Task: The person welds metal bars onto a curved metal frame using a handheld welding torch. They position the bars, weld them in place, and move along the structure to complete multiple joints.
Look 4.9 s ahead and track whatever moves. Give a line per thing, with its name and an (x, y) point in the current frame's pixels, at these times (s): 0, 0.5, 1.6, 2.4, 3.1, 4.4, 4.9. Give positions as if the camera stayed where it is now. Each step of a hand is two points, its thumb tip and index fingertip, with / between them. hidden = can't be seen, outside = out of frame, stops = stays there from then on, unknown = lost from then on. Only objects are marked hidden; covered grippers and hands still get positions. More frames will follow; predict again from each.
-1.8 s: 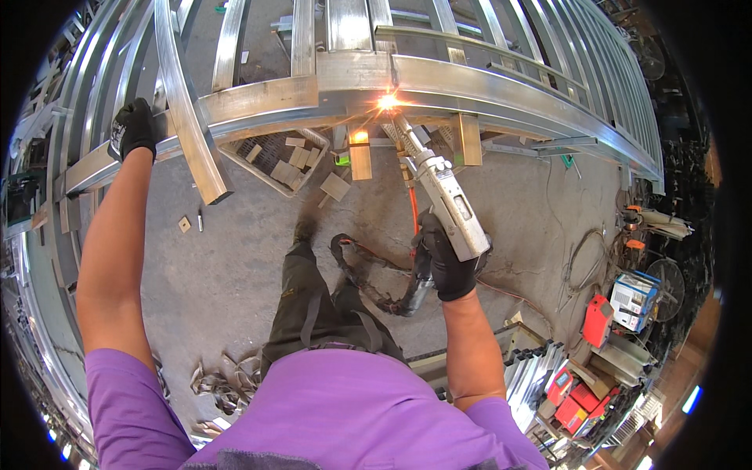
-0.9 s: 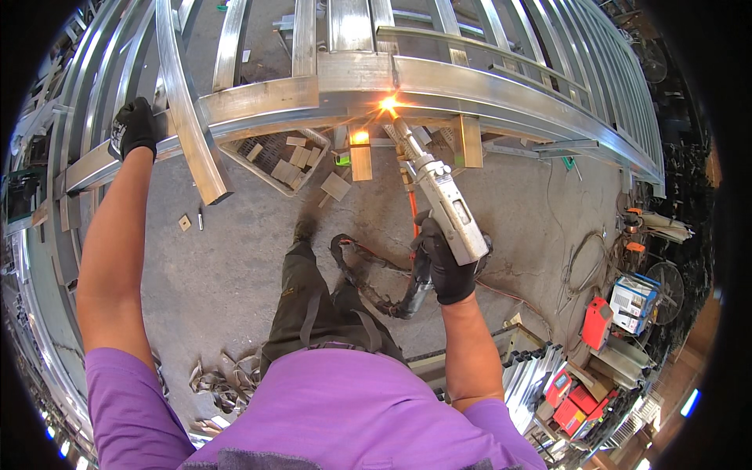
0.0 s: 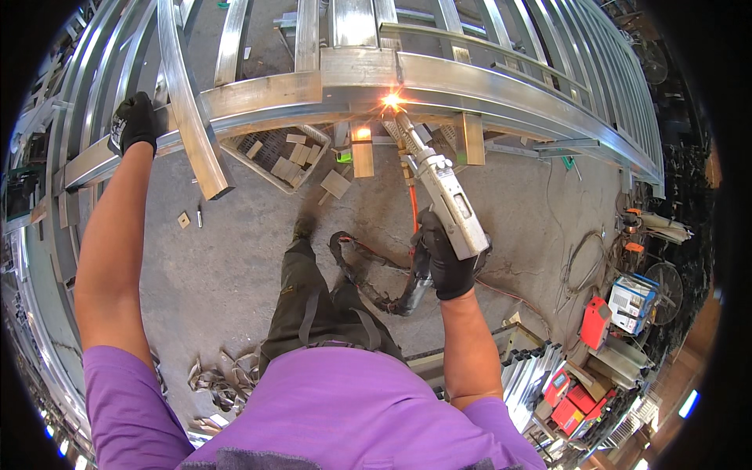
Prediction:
handheld welding torch: (444, 192) (445, 190) (451, 192) (571, 252) (603, 233) (582, 129) (568, 151)
square steel bar: (179, 83) (179, 83) (179, 83) (179, 83) (179, 83) (179, 83) (150, 59)
left hand: (142, 96)/(146, 106) (140, 95)/(144, 104) (142, 94)/(146, 103) (155, 93)/(161, 103) (297, 129)/(295, 111) (229, 182)/(224, 177) (185, 167)/(144, 141)
right hand: (426, 227)/(427, 208) (431, 225)/(426, 213) (433, 228)/(434, 214) (545, 284)/(535, 267) (577, 262)/(560, 246) (563, 179)/(542, 167) (539, 202)/(524, 192)

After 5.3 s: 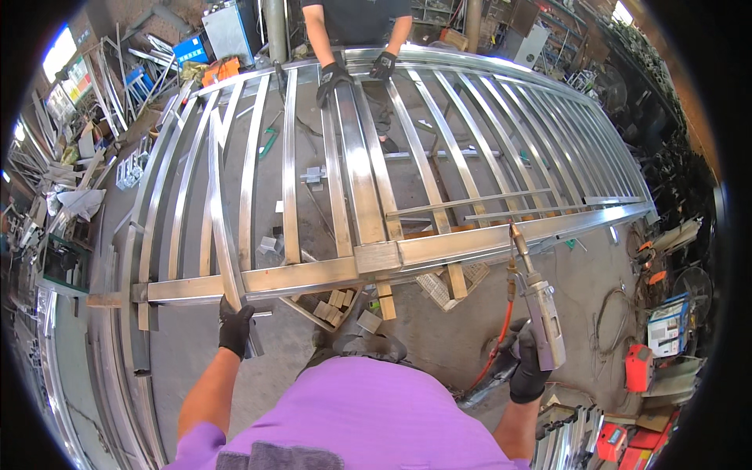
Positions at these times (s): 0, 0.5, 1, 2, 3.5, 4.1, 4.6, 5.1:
handheld welding torch: (539, 305) (617, 300) (651, 281) (682, 223) (615, 209) (616, 217) (619, 218) (614, 211)
square steel bar: (219, 217) (194, 192) (158, 158) (390, 174) (451, 163) (438, 136) (417, 130) (414, 148)
left hand: (249, 311)/(233, 292) (253, 315)/(228, 298) (282, 307)/(248, 290) (418, 292)/(390, 259) (464, 287)/(430, 266) (452, 215)/(431, 201) (428, 196)/(420, 200) (428, 190)/(406, 181)
right hand: (524, 333)/(520, 324) (604, 327)/(597, 324) (644, 303)/(638, 299) (681, 256)/(678, 247) (614, 227)/(609, 227) (616, 235)/(611, 236) (618, 235)/(613, 236) (615, 229)/(609, 231)

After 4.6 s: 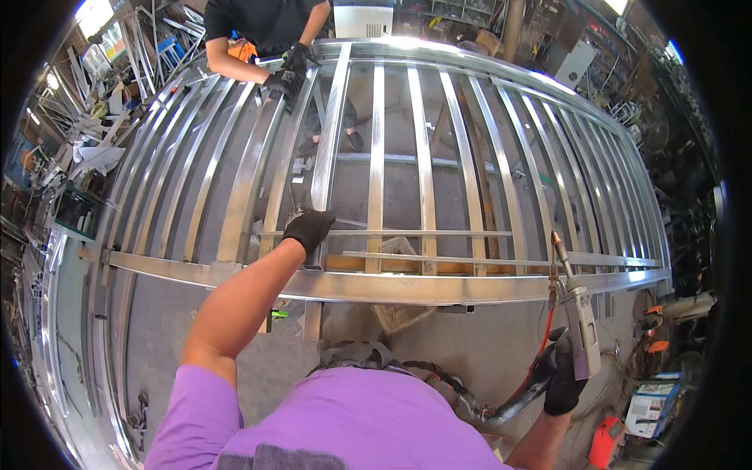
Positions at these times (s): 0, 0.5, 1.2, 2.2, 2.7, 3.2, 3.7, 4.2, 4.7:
handheld welding torch: (579, 311) (568, 301) (555, 298) (552, 301) (546, 293) (500, 279) (464, 319) (432, 293) (313, 303)
square steel bar: (329, 141) (313, 164) (289, 151) (285, 159) (278, 169) stops
left hand: (327, 218)/(325, 220) (317, 214)/(303, 199) (290, 211)/(282, 201) (287, 215)/(269, 210) (282, 228)/(262, 204) (273, 329)/(270, 315) (251, 336)/(257, 325) (222, 332)/(223, 324) (178, 295)/(183, 290)
right hand: (564, 338)/(559, 334) (556, 331)/(550, 327) (541, 327)/(537, 324) (537, 331)/(533, 327) (533, 322)/(529, 321) (484, 317)/(485, 313) (442, 363)/(450, 352) (422, 327)/(421, 324) (291, 342)/(319, 329)

